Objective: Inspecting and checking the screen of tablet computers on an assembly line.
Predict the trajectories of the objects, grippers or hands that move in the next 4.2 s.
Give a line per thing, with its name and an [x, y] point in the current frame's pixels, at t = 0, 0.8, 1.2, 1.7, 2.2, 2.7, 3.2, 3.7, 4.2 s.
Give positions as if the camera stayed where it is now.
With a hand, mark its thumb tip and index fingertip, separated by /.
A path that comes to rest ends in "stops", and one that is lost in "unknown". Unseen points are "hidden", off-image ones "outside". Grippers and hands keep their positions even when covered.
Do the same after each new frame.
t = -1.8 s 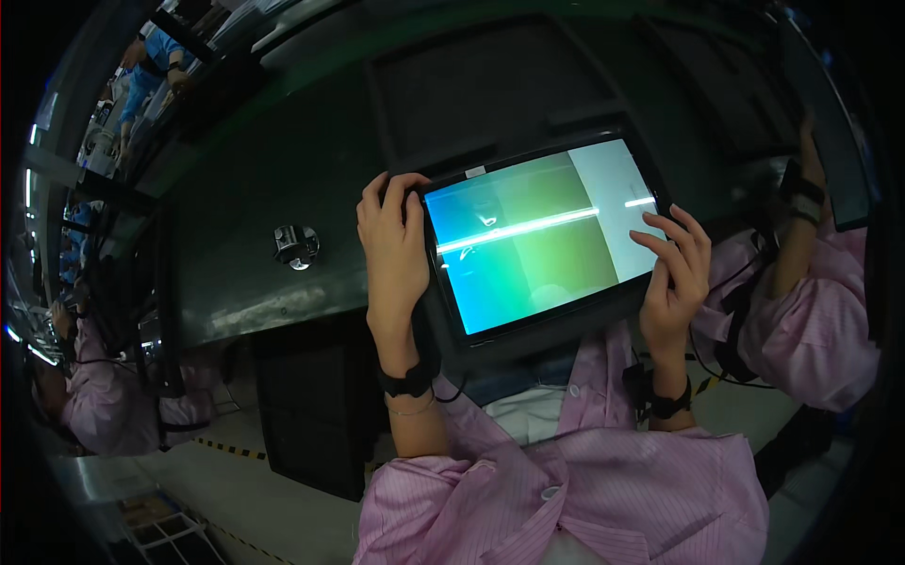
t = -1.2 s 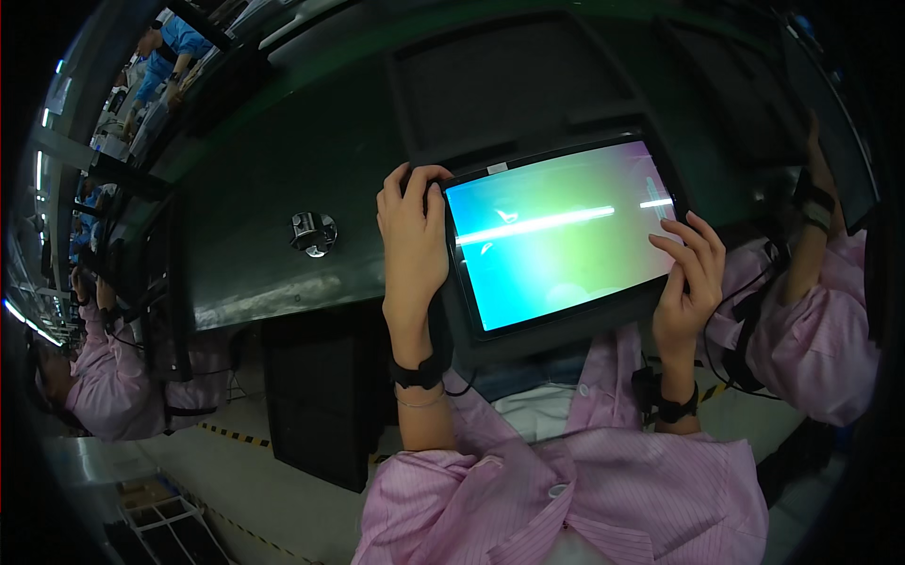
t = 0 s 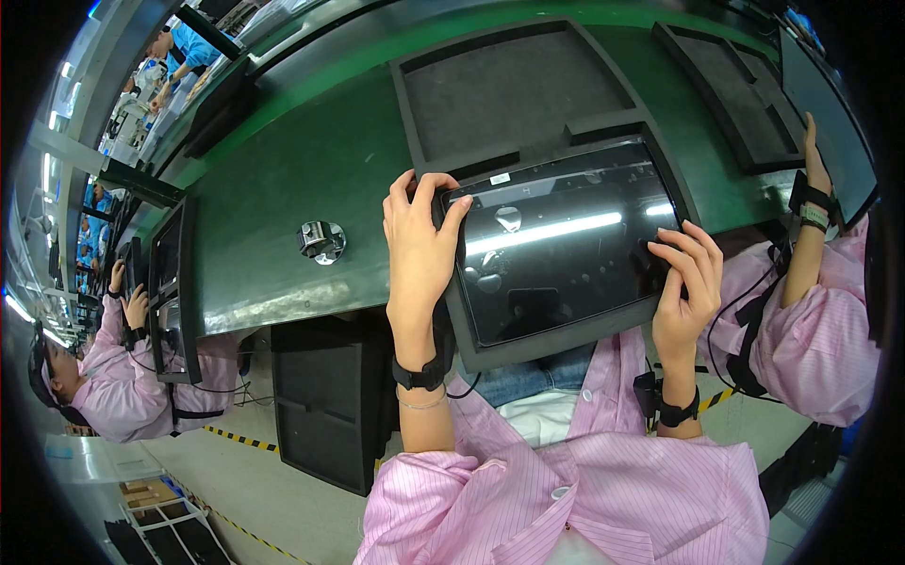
black tablet with white stickers: [566, 240] [566, 240] [566, 240] [566, 240] [566, 240] [566, 240] [566, 246] [574, 274] [561, 268]
left hand: [464, 202]/[449, 189] [465, 204]/[449, 190] [464, 204]/[449, 190] [465, 205]/[447, 192] [466, 203]/[448, 191] [463, 206]/[444, 192] [450, 224]/[439, 194] [366, 230]/[443, 206] [407, 255]/[433, 240]

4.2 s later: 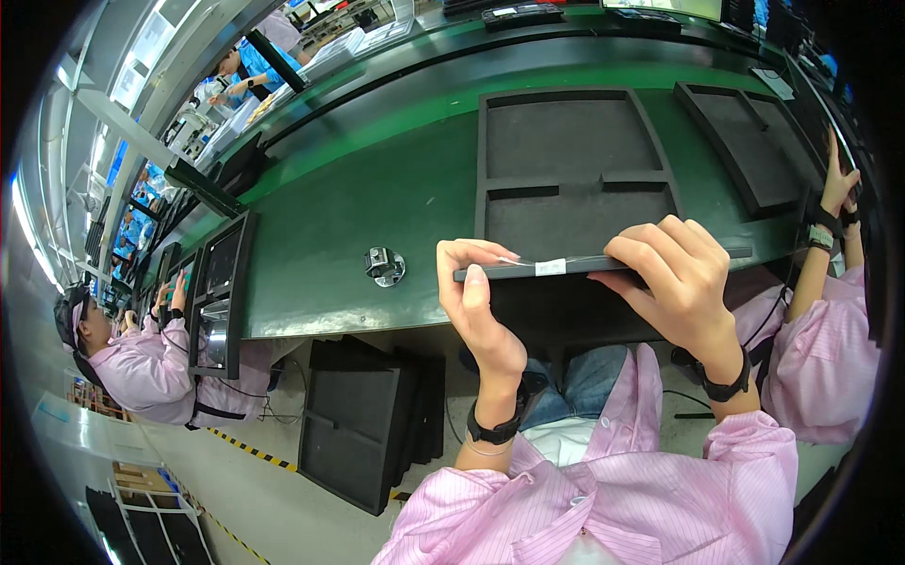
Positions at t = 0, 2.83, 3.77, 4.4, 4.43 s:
black tablet with white stickers: [580, 280] [576, 278] [594, 219] stops
left hand: [473, 268]/[490, 262] [463, 261]/[486, 259] [450, 199]/[474, 193] [449, 203]/[479, 205] [448, 203]/[479, 206]
right hand: [611, 276]/[617, 248] [607, 270]/[609, 241] [681, 231]/[686, 220] stops

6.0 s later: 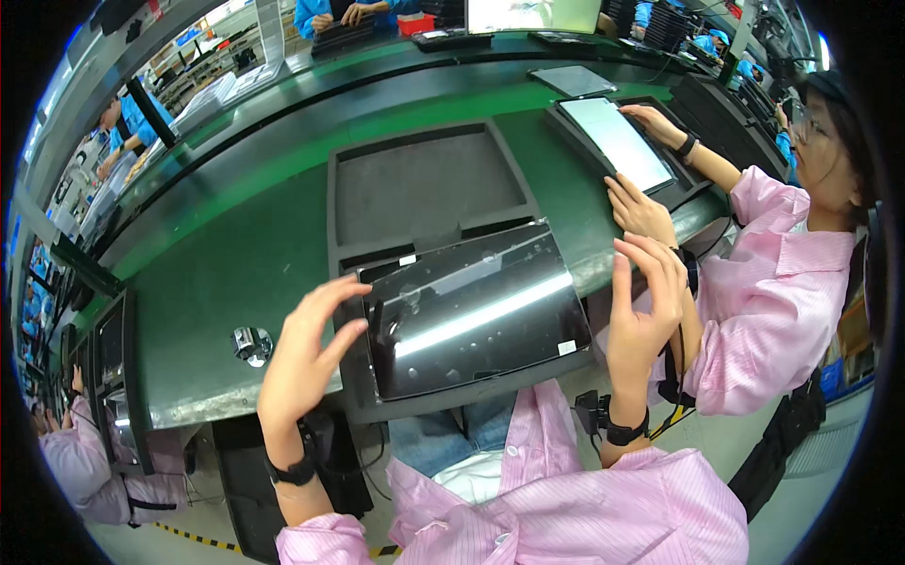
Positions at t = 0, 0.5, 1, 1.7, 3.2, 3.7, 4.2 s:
left hand: [360, 325]/[363, 290] [373, 303]/[364, 269] stops
right hand: [613, 261]/[621, 250] [552, 288]/[554, 271] unknown

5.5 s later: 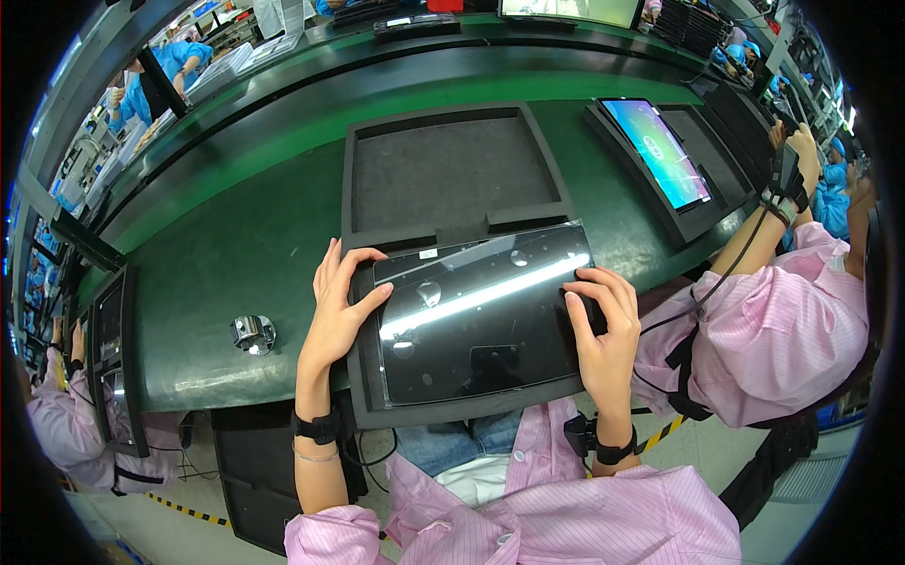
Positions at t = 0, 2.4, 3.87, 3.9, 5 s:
right hand: [574, 301]/[576, 291] [583, 298]/[585, 289] [585, 400]/[579, 367] [582, 408]/[574, 373] [524, 396]/[531, 342]

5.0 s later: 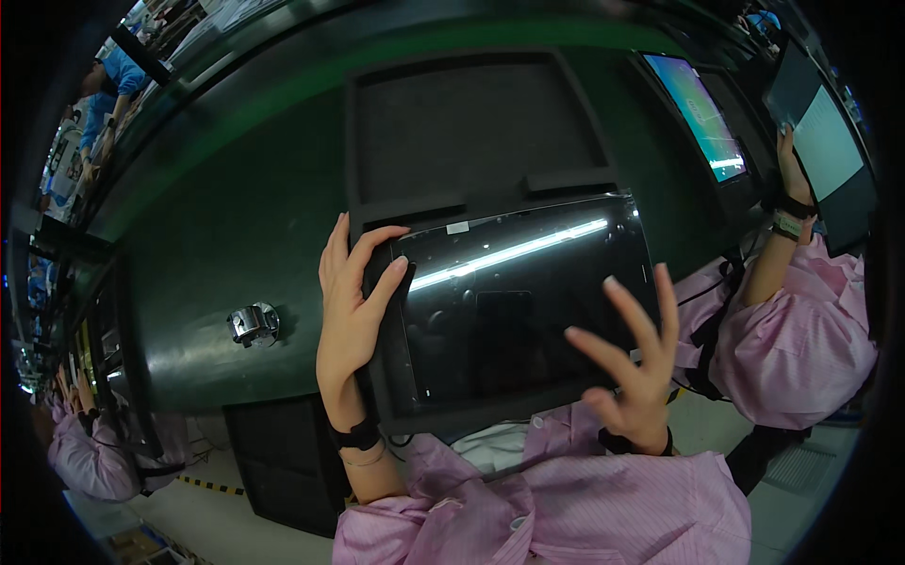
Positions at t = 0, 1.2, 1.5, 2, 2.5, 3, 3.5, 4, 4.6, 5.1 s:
black tablet with white stickers: [520, 304] [520, 304] [520, 304] [520, 304] [520, 304] [520, 304] [520, 304] [508, 299] [528, 313] [480, 417]
right hand: [572, 396]/[578, 331] [639, 311]/[646, 274] [659, 311]/[658, 274] [661, 306]/[658, 266] [670, 289]/[659, 243] [657, 287]/[646, 241] [646, 278]/[640, 241] [613, 292]/[634, 244] [659, 307]/[697, 273] [567, 450]/[600, 458]

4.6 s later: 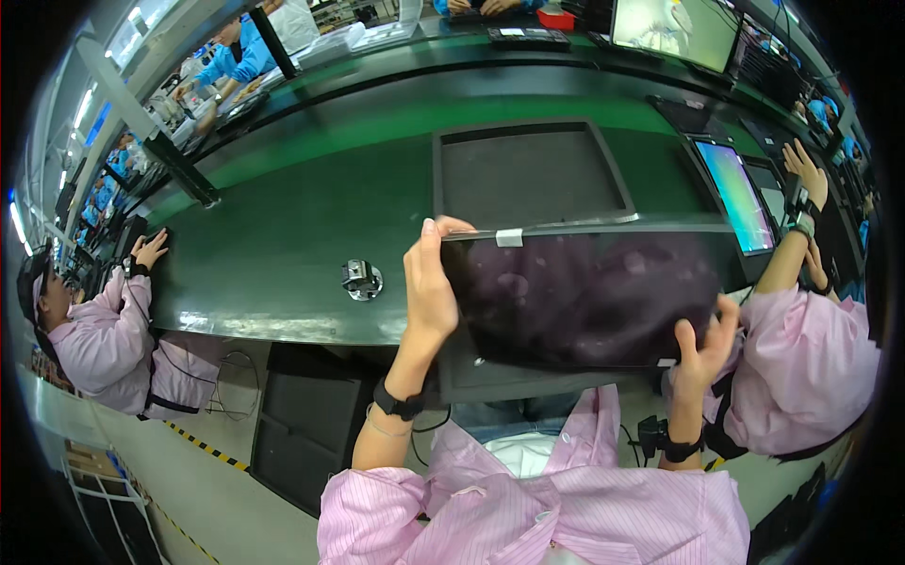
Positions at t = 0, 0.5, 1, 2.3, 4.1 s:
black tablet with white stickers: [583, 297] [540, 355] [543, 347] [549, 342] [538, 286]
right hand: [678, 324]/[709, 301] [591, 434]/[619, 438] [594, 431]/[624, 436] [596, 443]/[627, 435] [578, 122]/[605, 106]

